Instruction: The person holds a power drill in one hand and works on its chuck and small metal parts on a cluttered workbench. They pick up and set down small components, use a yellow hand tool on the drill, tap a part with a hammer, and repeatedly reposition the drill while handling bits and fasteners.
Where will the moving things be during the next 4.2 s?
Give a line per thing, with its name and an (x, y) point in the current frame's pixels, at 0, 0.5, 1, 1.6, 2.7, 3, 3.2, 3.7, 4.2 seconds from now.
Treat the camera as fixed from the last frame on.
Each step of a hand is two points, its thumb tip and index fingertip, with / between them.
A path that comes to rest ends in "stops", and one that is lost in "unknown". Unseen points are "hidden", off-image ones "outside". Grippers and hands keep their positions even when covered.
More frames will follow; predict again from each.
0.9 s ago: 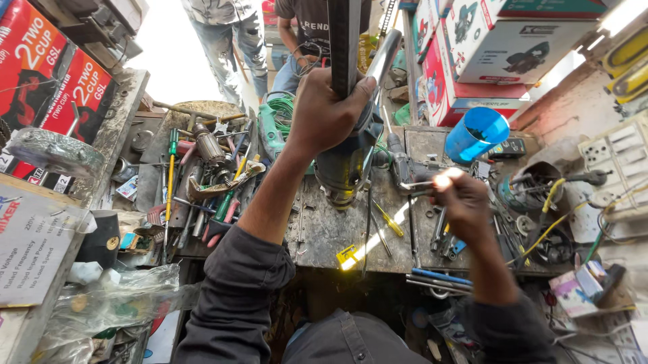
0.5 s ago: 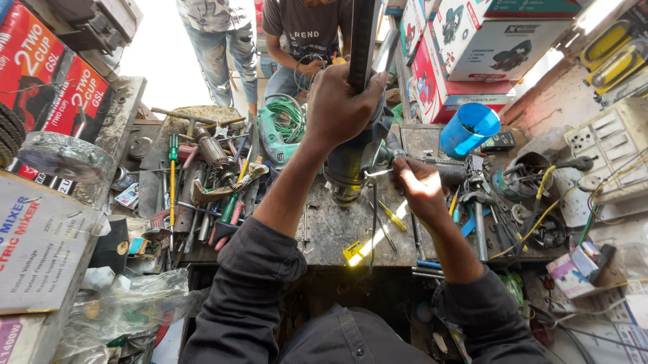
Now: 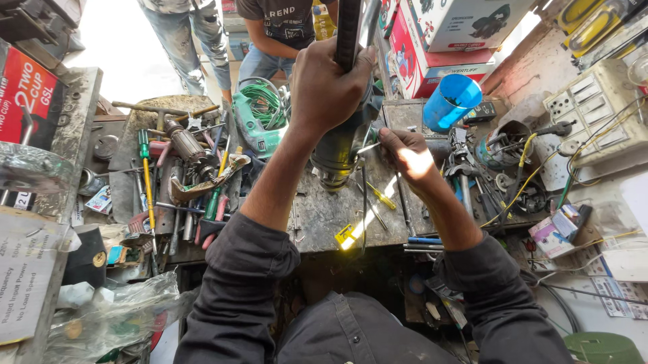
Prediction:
large dark hammer drill: (341, 136) (340, 134) (347, 130) (338, 129) (336, 135) (344, 127) (340, 126) (342, 124) (343, 122)
L-shaped metal wrench: (377, 146) (379, 153) (338, 168) (378, 176) (373, 166) (336, 165) (339, 168) (339, 167) (333, 168)
right hand: (384, 131)/(380, 150) (387, 147)/(386, 165) (332, 168)/(315, 179) (379, 187)/(382, 178) (370, 173)/(379, 173) (330, 165)/(317, 175) (334, 170)/(321, 180) (334, 171)/(322, 178) (330, 171)/(317, 174)

